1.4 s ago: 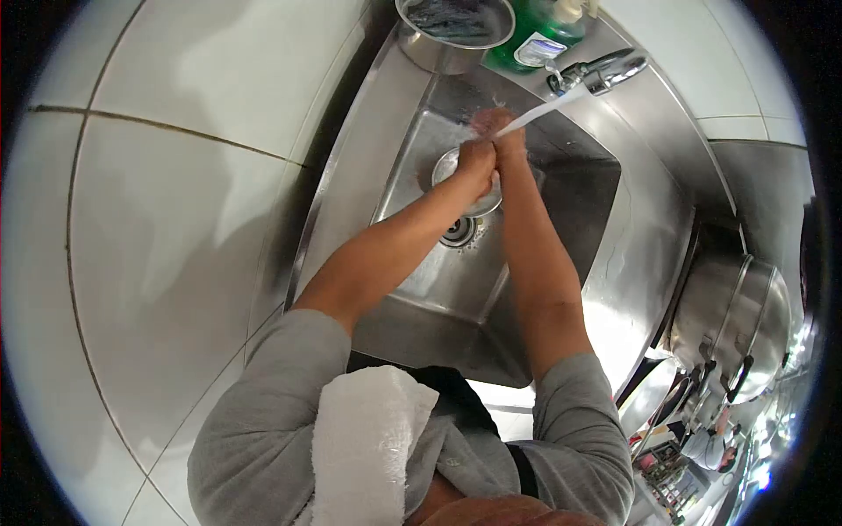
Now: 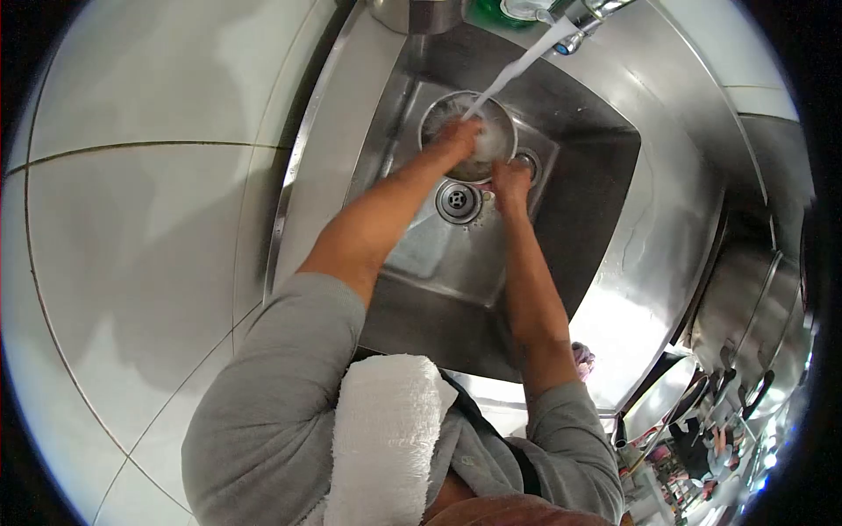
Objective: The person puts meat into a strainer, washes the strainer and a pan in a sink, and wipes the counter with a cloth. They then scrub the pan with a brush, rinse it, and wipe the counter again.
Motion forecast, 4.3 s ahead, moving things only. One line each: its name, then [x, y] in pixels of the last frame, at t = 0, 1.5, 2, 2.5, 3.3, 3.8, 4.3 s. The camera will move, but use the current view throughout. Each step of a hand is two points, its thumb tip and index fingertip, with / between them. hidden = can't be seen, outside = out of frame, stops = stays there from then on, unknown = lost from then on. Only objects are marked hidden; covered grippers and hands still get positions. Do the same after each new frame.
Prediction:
stainless steel bowl: [467, 135] [486, 134] [464, 115] [466, 104] [480, 128] [458, 130] [519, 127]
left hand: [475, 150]/[479, 146] [481, 144]/[489, 134] [470, 114]/[476, 109] [415, 102]/[426, 99] [475, 100]/[473, 88] [473, 117]/[474, 111] [469, 116]/[472, 89]
right hand: [499, 164]/[502, 167] [509, 148]/[508, 150] [470, 98]/[491, 94] [490, 121]/[509, 112] [428, 103]/[431, 95] [497, 145]/[490, 146] [534, 150]/[533, 143]

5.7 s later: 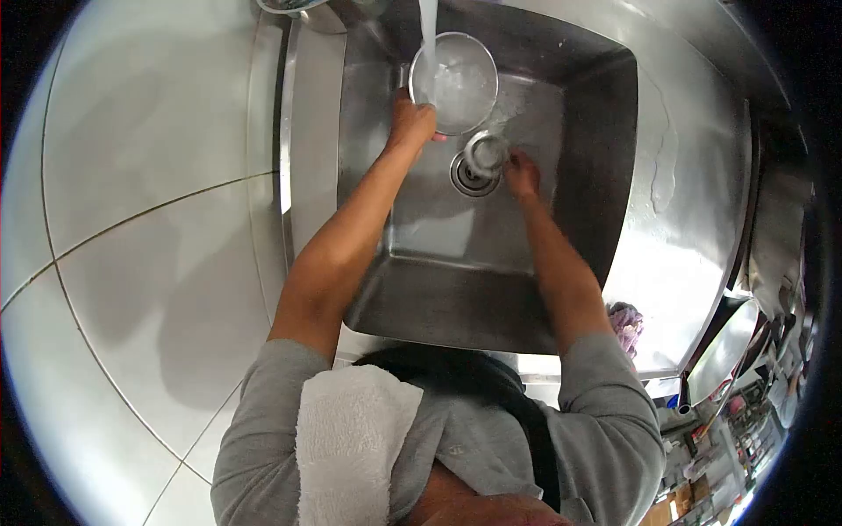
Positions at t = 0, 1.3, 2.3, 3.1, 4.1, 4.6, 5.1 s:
stainless steel bowl: [454, 84] [434, 184] [649, 350] [645, 503] [690, 525] outside outside
left hand: [433, 105]/[427, 95] [391, 186]/[394, 146] [587, 412]/[585, 378] [646, 488]/[649, 489] [695, 517]/[697, 516] outside outside
right hand: [509, 161]/[515, 149] [518, 196]/[525, 197] [560, 461]/[566, 448] [625, 491]/[626, 487] [580, 478]/[581, 474] outside outside

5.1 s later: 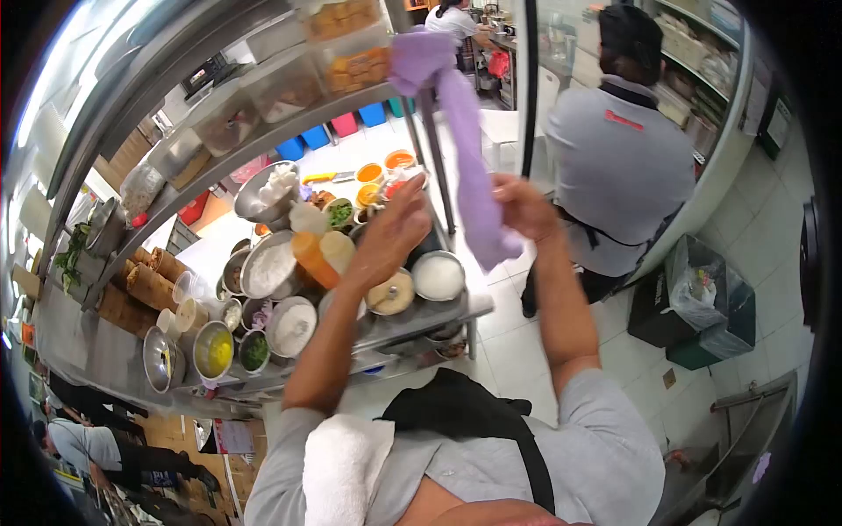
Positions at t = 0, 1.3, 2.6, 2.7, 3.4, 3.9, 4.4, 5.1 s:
red and black frying pan: outside outside hidden hidden [796, 332] [797, 283] [785, 285] [766, 282]
metal ladle with wooden handle: outside outside outside hidden [789, 310] [782, 284] [765, 282] [740, 293]
long purple towel: [463, 145] hidden hidden hidden [521, 169] stops
left hand: [415, 213]/[422, 194] [732, 379]/[730, 379] unknown
right hand: [497, 188]/[478, 189] outside unknown

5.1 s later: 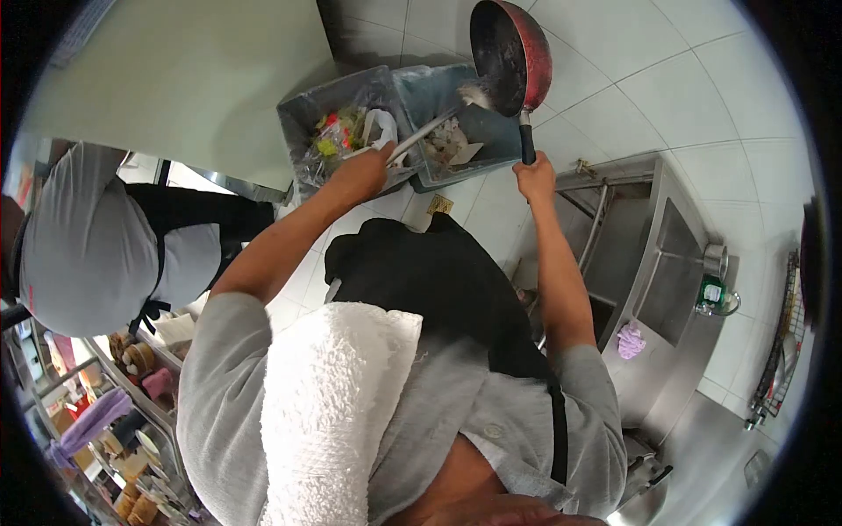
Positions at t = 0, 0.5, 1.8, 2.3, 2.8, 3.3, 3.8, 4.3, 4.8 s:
red and black frying pan: [510, 58] [633, 134] [642, 279] stops
metal ladle with wooden handle: [428, 128] [510, 114] [637, 278] stops
small purple cloth: [630, 342] [630, 342] [630, 342] [627, 346] [661, 329] [594, 396] [688, 342] [660, 376] [622, 345]
left hand: [382, 172]/[390, 144] [486, 170]/[496, 146] [671, 253]/[662, 252] [709, 322]/[706, 329] [675, 343]/[666, 351] [605, 396]/[607, 408] [695, 352]/[693, 354] [662, 385]/[662, 386] [633, 342]/[631, 349]
right hand: [520, 167]/[531, 164] [579, 209]/[578, 212] [718, 278]/[718, 281] [640, 351]/[635, 362] [689, 351]/[685, 355] [597, 394]/[585, 386] [484, 297]/[478, 294] [515, 345]/[509, 336] [496, 316]/[495, 308]

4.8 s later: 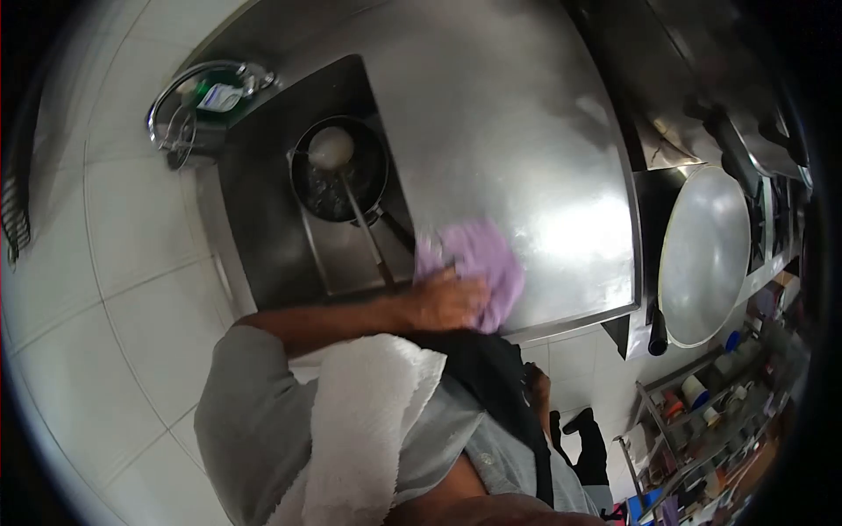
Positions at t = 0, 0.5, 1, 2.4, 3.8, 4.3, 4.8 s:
metal ladle with wooden handle: [358, 213] [358, 213] [358, 213] [358, 213] [358, 213] [362, 210] [331, 225]
small purple cloth: [474, 270] [594, 119] [323, 352] [261, 145] [331, 147] [426, 152] [426, 152]
left hand: [463, 297]/[474, 286] [603, 159]/[602, 153] [324, 377]/[322, 365] [198, 148]/[207, 141] [251, 188]/[239, 163] [193, 129]/[194, 129] [220, 176]/[222, 163]
right hand: [531, 368]/[524, 365] [546, 383]/[537, 385] [426, 334]/[429, 321] [242, 163]/[250, 151] [289, 194]/[300, 183] [379, 279]/[392, 272] [329, 274]/[332, 279]

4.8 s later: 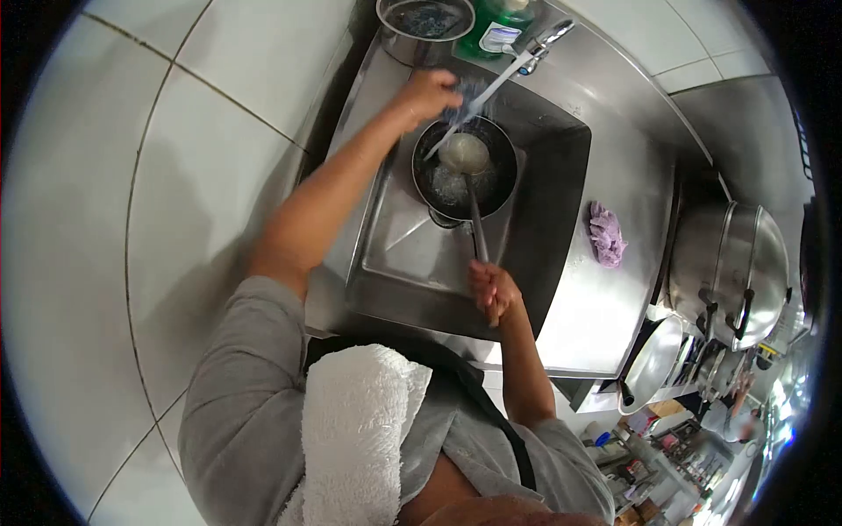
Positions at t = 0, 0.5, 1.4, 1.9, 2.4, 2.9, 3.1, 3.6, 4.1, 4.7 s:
metal ladle with wooden handle: [475, 217] [471, 243] [509, 211] [514, 202] [508, 202] [511, 194] [525, 187] [524, 193] [501, 226] [483, 231]
dark scouring pad: [463, 99] [445, 123] [449, 100] [489, 125] [493, 139] hidden hidden hidden [437, 101] [454, 107]
left hand: [460, 95]/[455, 83] [457, 148]/[457, 143] [452, 109]/[449, 103] [468, 123]/[473, 114] [482, 133]/[483, 132] [471, 99]/[470, 101] [449, 98]/[447, 102] [500, 106]/[496, 103] [457, 107]/[455, 107] [478, 133]/[484, 126]
right hand: [476, 265]/[477, 272] [476, 310]/[479, 311] [526, 299]/[534, 292] [534, 284]/[542, 270] [545, 277]/[553, 259] [557, 284]/[563, 261] [553, 278]/[559, 258] [564, 285]/[569, 261] [503, 310]/[506, 306] [487, 317]/[488, 310]

